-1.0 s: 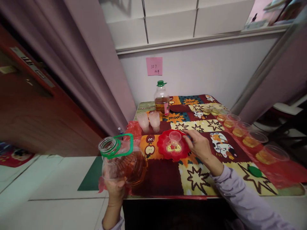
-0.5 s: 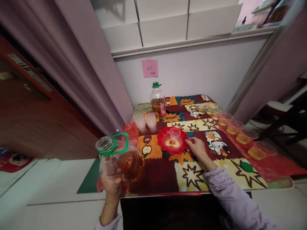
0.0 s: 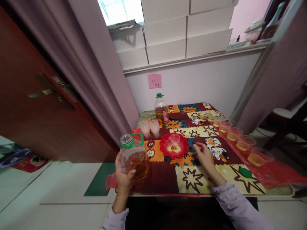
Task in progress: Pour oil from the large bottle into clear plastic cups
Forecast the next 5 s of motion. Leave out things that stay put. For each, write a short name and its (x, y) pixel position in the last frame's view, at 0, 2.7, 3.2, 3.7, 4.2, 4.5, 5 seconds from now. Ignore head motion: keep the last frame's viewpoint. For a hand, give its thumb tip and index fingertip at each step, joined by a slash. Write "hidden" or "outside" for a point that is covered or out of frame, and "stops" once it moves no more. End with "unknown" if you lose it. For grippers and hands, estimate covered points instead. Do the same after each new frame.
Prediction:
large open oil bottle with green handle: (133, 160) (145, 155) (144, 155) (142, 159) (143, 159) (145, 155) (143, 157)
left hand: (134, 169)/(122, 152) (123, 160)/(131, 158) unknown
right hand: (193, 145)/(194, 145) (156, 150)/(167, 140) (155, 152)/(165, 143) (158, 151)/(167, 144) (160, 149)/(167, 144) (161, 148)/(168, 142) (161, 147)/(168, 142)

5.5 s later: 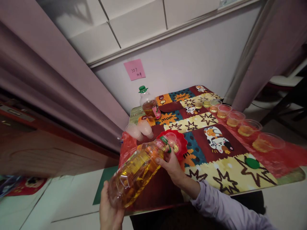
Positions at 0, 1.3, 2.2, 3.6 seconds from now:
left hand: (110, 180)/(117, 174) (111, 178)/(118, 173) (111, 178)/(118, 173) (116, 179)/(120, 173)

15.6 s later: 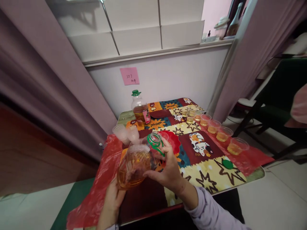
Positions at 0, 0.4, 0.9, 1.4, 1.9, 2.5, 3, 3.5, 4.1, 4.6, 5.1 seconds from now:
large open oil bottle with green handle: (138, 164) (135, 164) (126, 169) (124, 170) (125, 166) (126, 167) (127, 165) (128, 165) (128, 164) stops
left hand: (125, 172)/(124, 169) (117, 173)/(120, 167) (93, 180)/(106, 172) (97, 179)/(103, 172) (97, 178)/(102, 172) (101, 175)/(103, 170) (103, 172)/(107, 166) (103, 171)/(106, 166) (103, 168)/(107, 165) stops
right hand: (142, 174)/(158, 153) (139, 178)/(157, 157) (140, 172)/(159, 142) unknown

